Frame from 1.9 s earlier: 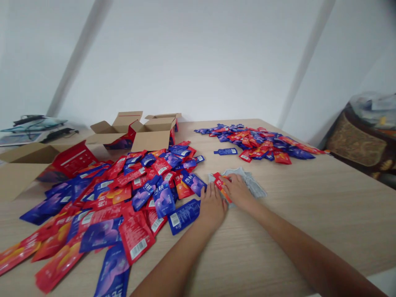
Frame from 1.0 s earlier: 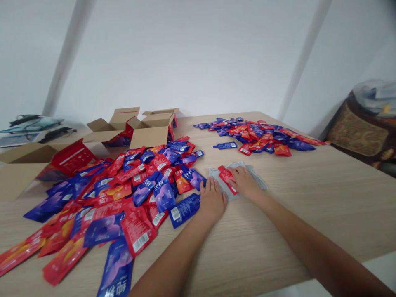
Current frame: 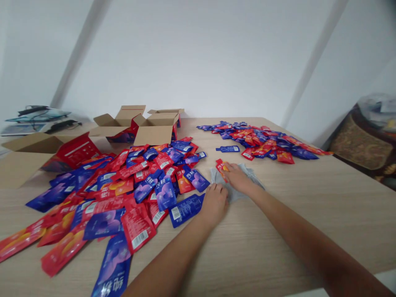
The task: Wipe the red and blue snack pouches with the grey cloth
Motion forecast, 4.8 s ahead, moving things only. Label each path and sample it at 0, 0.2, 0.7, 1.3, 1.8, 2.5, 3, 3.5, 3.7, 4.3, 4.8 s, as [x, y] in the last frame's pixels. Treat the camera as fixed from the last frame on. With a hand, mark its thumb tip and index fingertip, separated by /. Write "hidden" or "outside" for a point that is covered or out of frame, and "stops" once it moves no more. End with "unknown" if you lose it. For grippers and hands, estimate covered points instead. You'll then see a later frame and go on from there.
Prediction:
grey cloth: [238, 186] [234, 185] [242, 177] [235, 189] [234, 184] [234, 184] [229, 181] [232, 176] [245, 177] [227, 179] [231, 181]
red snack pouch: [224, 171] [223, 166] [230, 185] [227, 171] hidden hidden hidden hidden hidden hidden hidden
blue snack pouch: [229, 148] [229, 148] [229, 148] [229, 148] [229, 148] [230, 164] [238, 175] [229, 183] [226, 183] [232, 180] [227, 163]
left hand: [225, 201]/[228, 198] [224, 200]/[227, 198] [225, 201]/[229, 194] [224, 203]/[230, 198] [225, 203]/[229, 199] [227, 198]/[226, 188] [226, 199]/[226, 192] [225, 197]/[226, 191] [226, 198]/[226, 190] [232, 203]/[235, 200] [229, 204]/[236, 202]
right hand: [225, 177]/[221, 173] [226, 169]/[221, 163] [233, 191]/[227, 183] [228, 169]/[219, 161] [214, 147]/[213, 139] [233, 160]/[232, 152] [239, 176]/[237, 169] [236, 170]/[232, 164] [229, 182]/[223, 174] [234, 181]/[231, 172] [229, 165]/[231, 155]

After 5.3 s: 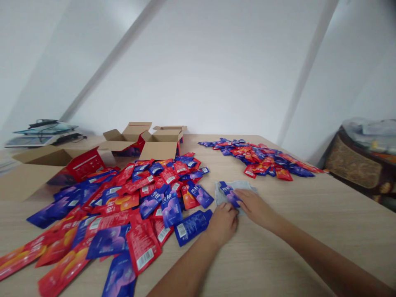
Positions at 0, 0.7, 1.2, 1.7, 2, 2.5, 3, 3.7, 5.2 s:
grey cloth: [238, 189] [235, 200] [233, 198] [239, 197] [239, 198] [246, 192] [235, 199] stops
blue snack pouch: [230, 195] [224, 176] [173, 160] hidden hidden hidden hidden hidden hidden
red snack pouch: [251, 172] [251, 172] [251, 172] [253, 168] [258, 167] [224, 192] [244, 187] [244, 189] [222, 182]
left hand: [235, 219]/[240, 216] [232, 221]/[240, 219] [231, 221]/[240, 216] [230, 219]/[240, 216] [230, 219]/[239, 211] [231, 217]/[227, 200] [230, 213]/[226, 202] [231, 213]/[227, 203] [229, 220]/[240, 220]
right hand: [238, 202]/[231, 192] [225, 181]/[223, 179] [211, 153]/[209, 152] [254, 174]/[253, 172] [260, 168]/[261, 168] [231, 210]/[222, 198] [250, 195]/[242, 187] [244, 197]/[241, 191] [224, 190]/[219, 184]

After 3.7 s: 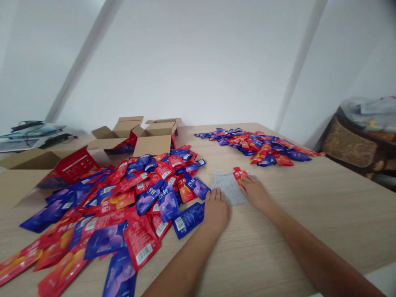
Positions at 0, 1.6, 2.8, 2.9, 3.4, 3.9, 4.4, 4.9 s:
grey cloth: [231, 187] [231, 188] [233, 189] [234, 189] [236, 187] [237, 186] [242, 179] [231, 188]
red snack pouch: [241, 177] [218, 172] [240, 183] [242, 184] [199, 197] stops
red snack pouch: [260, 154] [260, 154] [260, 154] [260, 154] [260, 154] [261, 149] [230, 190] [240, 184]
left hand: [228, 202]/[224, 193] [226, 209]/[238, 208] [225, 208]/[236, 205] [225, 208]/[235, 205] [225, 208]/[236, 205] [224, 207]/[236, 204] [224, 203]/[223, 189] [228, 202]/[224, 192]
right hand: [241, 185]/[238, 180] [221, 180]/[215, 174] unknown

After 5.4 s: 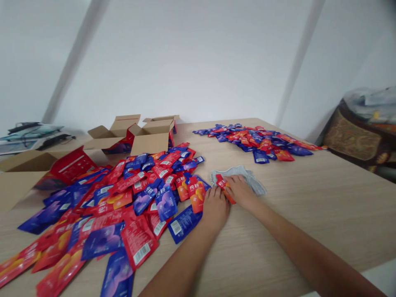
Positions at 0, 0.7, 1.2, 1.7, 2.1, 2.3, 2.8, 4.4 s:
grey cloth: [243, 177] [227, 181] [231, 187] [235, 176] [230, 186] [234, 187] stops
red snack pouch: [225, 189] [235, 185] [228, 170] [226, 182] [221, 165] [218, 164] [189, 204] [189, 204]
blue snack pouch: [260, 157] [260, 157] [260, 157] [260, 157] [260, 157] [260, 157] [260, 157] [245, 178]
left hand: [227, 199]/[225, 190] [229, 205]/[235, 199] [228, 207]/[238, 205] [228, 206]/[238, 204] [226, 208]/[238, 206] [226, 207]/[237, 205] [225, 207]/[237, 205] [229, 201]/[227, 193]
right hand: [228, 184]/[225, 175] [232, 180]/[231, 170] [229, 170]/[229, 159] [232, 186]/[227, 181] [227, 167]/[224, 163] [222, 166]/[223, 162] [223, 144]/[223, 139] [245, 177]/[246, 167]

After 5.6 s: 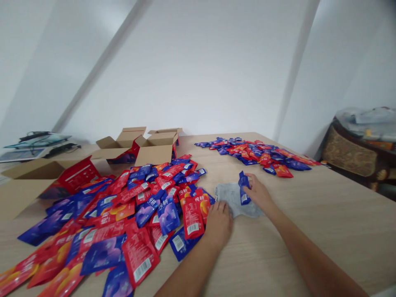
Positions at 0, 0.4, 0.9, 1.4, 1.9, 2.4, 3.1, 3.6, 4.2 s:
grey cloth: [236, 200] [244, 190] [234, 202] [229, 198] [233, 199] [234, 201] [241, 197] [240, 198] [246, 205]
blue snack pouch: [244, 188] [229, 192] [226, 178] [241, 195] [235, 183] [197, 164] hidden hidden hidden
red snack pouch: hidden hidden hidden hidden hidden hidden [248, 153] [245, 156] [240, 166]
left hand: [230, 215]/[231, 208] [236, 222]/[243, 222] [233, 224]/[244, 221] [235, 223]/[244, 221] [231, 224]/[243, 222] [232, 225]/[243, 221] [231, 223]/[243, 220] [230, 223]/[243, 219] [235, 223]/[242, 212]
right hand: [243, 186]/[244, 174] [234, 204]/[227, 193] [224, 185]/[227, 181] [245, 191]/[246, 190] [239, 186]/[234, 178] [205, 161]/[205, 154] [248, 165]/[247, 155] [239, 164]/[235, 160] [251, 176]/[243, 169]

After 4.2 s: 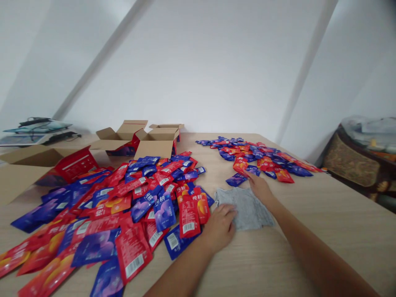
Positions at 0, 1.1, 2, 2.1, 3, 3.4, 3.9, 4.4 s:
grey cloth: [245, 208] [236, 201] [246, 198] [245, 200] [232, 207] [244, 201] [239, 212] [236, 207]
red snack pouch: [241, 167] [235, 194] [234, 208] [228, 204] [230, 188] [227, 205] [224, 183] [204, 157]
left hand: [232, 226]/[240, 215] [237, 223]/[229, 205] [237, 223]/[229, 205] [237, 223]/[230, 204] [238, 223]/[229, 206] [238, 224]/[231, 204] [237, 224]/[228, 206] [236, 223]/[228, 206]
right hand: [251, 179]/[244, 171] [246, 216]/[234, 218] [238, 212]/[231, 198] [235, 218]/[226, 203] [237, 197]/[227, 186] [239, 221]/[228, 203] [226, 193]/[222, 185] [211, 153]/[209, 150]

